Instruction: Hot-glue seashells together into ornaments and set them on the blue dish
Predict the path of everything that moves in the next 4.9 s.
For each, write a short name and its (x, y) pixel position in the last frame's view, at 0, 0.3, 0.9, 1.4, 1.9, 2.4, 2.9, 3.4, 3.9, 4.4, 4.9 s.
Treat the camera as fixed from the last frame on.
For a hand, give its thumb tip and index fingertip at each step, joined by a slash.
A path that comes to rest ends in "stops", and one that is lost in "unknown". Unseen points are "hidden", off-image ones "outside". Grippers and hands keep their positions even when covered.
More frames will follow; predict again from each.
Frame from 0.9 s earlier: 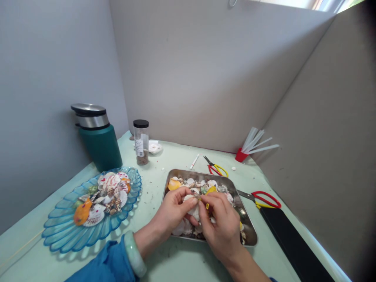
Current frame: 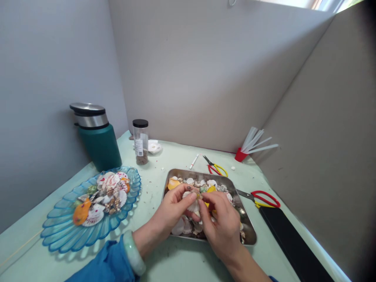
white scallop shell ornament with red speckles: (191, 201) (192, 204) (192, 206) (192, 203) (192, 206) (191, 207) (196, 202) (198, 201) (199, 199) stops
left hand: (199, 193)/(200, 194) (197, 190)/(196, 197) (197, 192)/(196, 202) (200, 194)/(200, 196) (202, 195)/(198, 199) (203, 196)/(197, 200) (203, 199)/(204, 200) (202, 197)/(202, 198) (205, 203)/(202, 198) (207, 206)/(206, 200) (205, 201)/(206, 197)
right hand: (203, 203)/(201, 198) (201, 204)/(201, 199) (202, 206)/(202, 214) (206, 201)/(204, 204) (204, 203)/(199, 196) (204, 203)/(198, 198) (206, 199)/(202, 195) (208, 199)/(204, 193) (207, 200)/(204, 193) (207, 200)/(204, 196) (208, 200)/(205, 192)

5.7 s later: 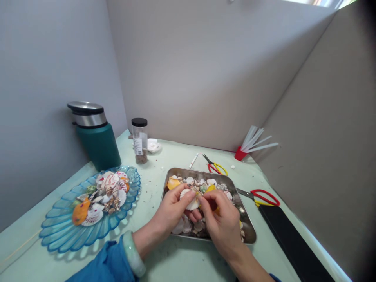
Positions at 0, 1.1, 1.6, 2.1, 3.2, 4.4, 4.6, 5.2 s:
right hand: (203, 200)/(203, 205) (204, 199)/(204, 205) (206, 199)/(206, 207) (206, 200)/(207, 210) (205, 199)/(206, 211) (204, 200)/(200, 195) stops

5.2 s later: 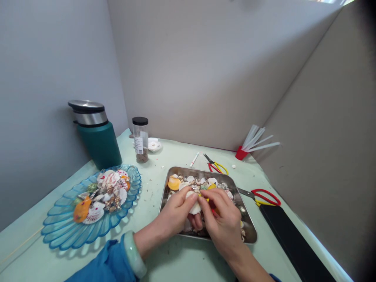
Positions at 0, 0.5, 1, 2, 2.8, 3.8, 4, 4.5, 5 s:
left hand: (201, 193)/(201, 201) (195, 186)/(199, 189) (195, 187)/(197, 191) (196, 190)/(202, 187) (192, 184)/(205, 188) (199, 194)/(198, 196) (199, 193)/(198, 191) (196, 192)/(196, 193) (196, 191)/(194, 195)
right hand: (204, 199)/(200, 193) (207, 198)/(204, 196) (206, 200)/(202, 196) (199, 206)/(197, 196) (209, 196)/(206, 198) (204, 198)/(202, 204) (205, 198)/(203, 203) (203, 198)/(200, 201) (202, 202)/(199, 204)

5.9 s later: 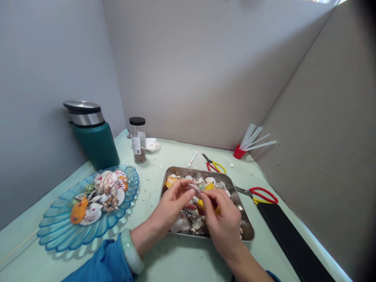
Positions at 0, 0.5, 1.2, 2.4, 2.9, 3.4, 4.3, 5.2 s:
white scallop shell ornament with red speckles: (193, 192) (191, 196) (191, 203) (200, 194) (145, 180) (121, 184) stops
yellow hot glue gun: (210, 189) (210, 189) (210, 189) (210, 189) hidden hidden (223, 188) (230, 186)
left hand: (195, 189)/(196, 182) (194, 189)/(203, 183) (191, 184)/(200, 201) (195, 193)/(198, 196) unknown
right hand: (204, 197)/(201, 198) (197, 205)/(189, 194) (203, 198)/(199, 192) (199, 194)/(202, 191) (129, 175)/(133, 181) (154, 189)/(152, 189) (228, 199)/(220, 191) (234, 195)/(229, 191)

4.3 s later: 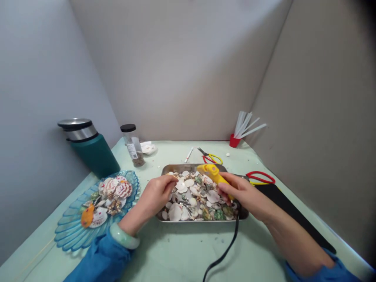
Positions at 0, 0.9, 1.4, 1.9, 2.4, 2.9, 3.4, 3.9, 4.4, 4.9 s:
yellow hot glue gun: (216, 176) (223, 174) stops
left hand: (174, 183)/(179, 184) (198, 171)/(196, 176) (191, 174)/(190, 175) (186, 174)/(186, 176) (197, 181)/(198, 173) (194, 174)/(195, 173) (189, 174)/(190, 174) (193, 174)/(193, 175) (196, 190)/(194, 184) (206, 188)/(204, 185)
right hand: (217, 185)/(210, 179) (222, 181)/(220, 178) (224, 181)/(221, 175) (225, 180)/(222, 177) (224, 180)/(221, 176) (223, 179)/(220, 174) (223, 181)/(220, 176) (223, 181)/(220, 176) (224, 181)/(222, 177) (224, 181)/(222, 178)

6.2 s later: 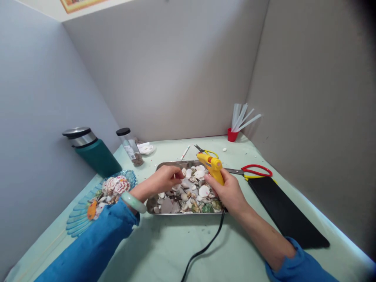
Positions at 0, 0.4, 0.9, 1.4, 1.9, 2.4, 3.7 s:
orange scallop shell: (165, 184) (165, 184) (169, 183) (180, 174) (185, 167) (188, 173) (188, 173)
left hand: (181, 179)/(183, 180) (166, 190)/(169, 194) (168, 184)/(174, 170) (181, 170)/(183, 168) (182, 175)/(182, 163) (184, 183)/(181, 181) (164, 195)/(168, 196)

